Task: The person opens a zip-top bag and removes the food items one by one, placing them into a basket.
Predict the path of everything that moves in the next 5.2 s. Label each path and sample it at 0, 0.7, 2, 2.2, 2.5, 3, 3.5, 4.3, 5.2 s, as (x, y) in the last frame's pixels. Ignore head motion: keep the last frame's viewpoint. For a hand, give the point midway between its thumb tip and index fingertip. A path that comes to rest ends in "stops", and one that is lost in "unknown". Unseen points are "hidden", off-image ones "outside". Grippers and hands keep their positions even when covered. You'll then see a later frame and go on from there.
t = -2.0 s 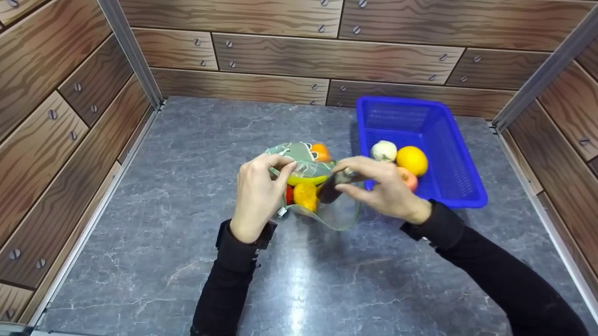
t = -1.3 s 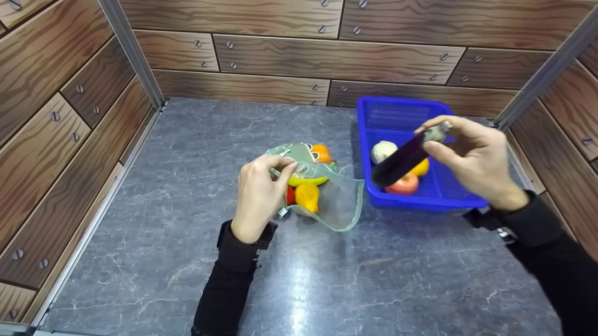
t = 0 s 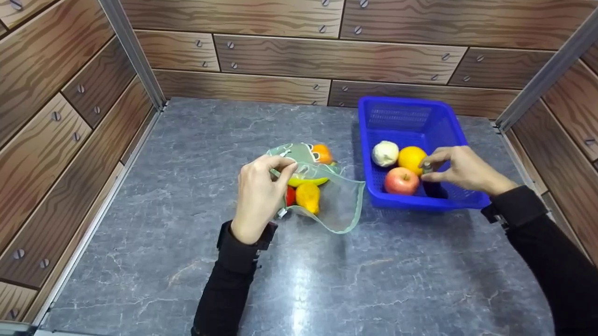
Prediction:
clear zip-top bag with green print: (316, 188) (315, 188) (311, 173) (312, 173) (312, 174) (311, 174) (312, 174) (314, 188) (317, 186)
yellow pear: (307, 197) (307, 197) (307, 197) (307, 197) (303, 196) (304, 198) (306, 200) (377, 178) (435, 162)
right hand: (425, 177) (405, 196) (318, 210) (310, 208) (309, 201) (312, 205) (309, 203) (370, 191) (428, 167)

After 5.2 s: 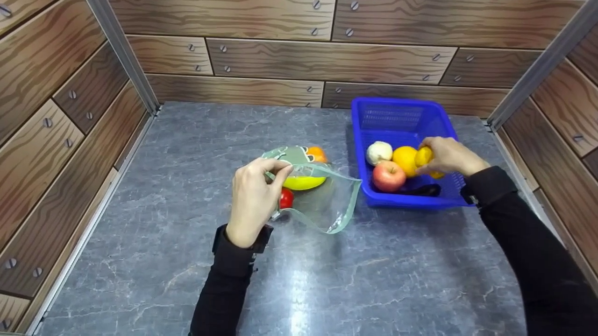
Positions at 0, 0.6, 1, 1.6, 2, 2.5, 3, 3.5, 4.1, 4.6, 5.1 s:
clear zip-top bag with green print: (311, 188) (311, 187) (312, 187) (312, 188) (310, 188) (308, 174) (306, 180) (306, 179) (305, 175) (310, 188) (311, 187)
yellow pear: (428, 161) (427, 175) (428, 177) stops
small round red fruit: (286, 198) (286, 198) (286, 198) (286, 198) (286, 198) (286, 198) hidden hidden (319, 210) (371, 186) (387, 139)
right hand: (421, 166) (427, 184) (428, 183) (393, 174) (334, 208) (295, 203) (289, 203) (292, 206) (320, 216) (366, 198) (381, 149)

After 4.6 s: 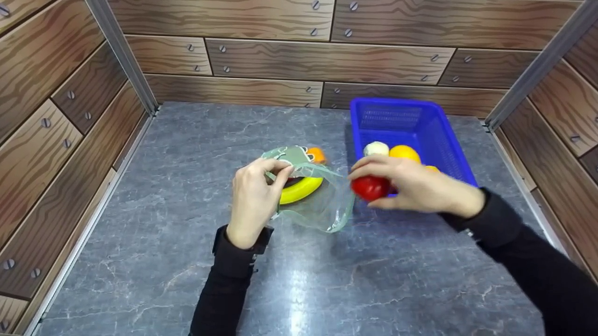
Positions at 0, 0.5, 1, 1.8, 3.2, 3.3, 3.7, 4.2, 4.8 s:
clear zip-top bag with green print: (309, 188) (310, 187) (311, 186) (311, 184) (309, 180) (307, 174) (308, 173) (304, 173) (304, 169)
small round red fruit: (370, 186) (386, 140) (382, 124) (386, 135) stops
yellow banana: (300, 191) (300, 191) (300, 191) (300, 191) (300, 191) (300, 191) (292, 189) (288, 196) (290, 191)
right hand: (365, 198) (380, 149) (380, 133) (390, 140) (322, 213) (316, 215) (303, 206) (294, 188) (294, 194)

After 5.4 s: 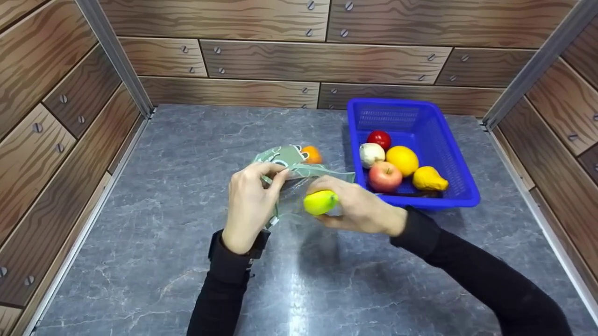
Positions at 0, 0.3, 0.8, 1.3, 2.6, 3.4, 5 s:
clear zip-top bag with green print: (298, 181) (302, 187) (306, 187) (307, 185) (305, 184) (306, 185) (296, 168)
yellow banana: (320, 202) (363, 193) (421, 134) (405, 125) (398, 139) stops
right hand: (321, 210) (356, 202) (417, 143) (405, 134) (403, 145) (344, 192) unknown

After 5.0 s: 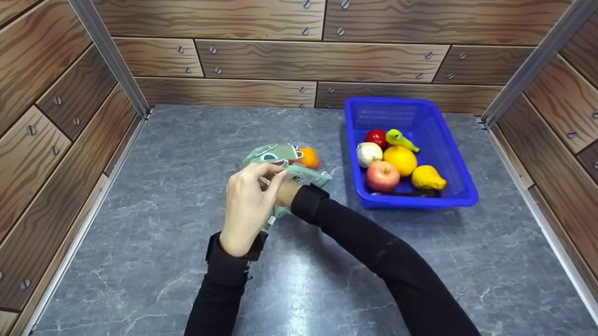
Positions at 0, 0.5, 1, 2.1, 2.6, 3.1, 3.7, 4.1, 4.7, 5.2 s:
clear zip-top bag with green print: (292, 169) (289, 168) (291, 168) (293, 184) (296, 184) (296, 184) (297, 185) (297, 185) (293, 173) (292, 171)
yellow-green round fruit: hidden hidden hidden (347, 196) (412, 170) (409, 180) stops

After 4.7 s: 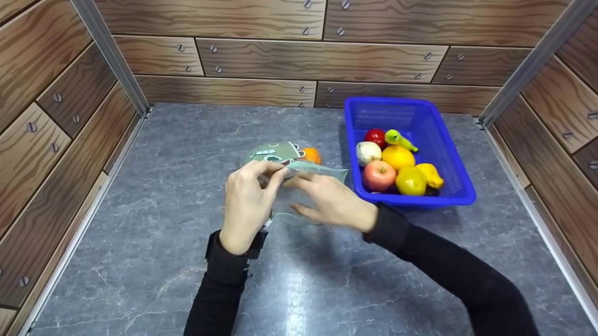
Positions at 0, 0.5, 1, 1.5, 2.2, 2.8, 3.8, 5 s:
red bell pepper: hidden hidden hidden hidden (268, 183) (314, 200) (391, 173) (369, 184)
right hand: (295, 199) (282, 183) (287, 183) unknown

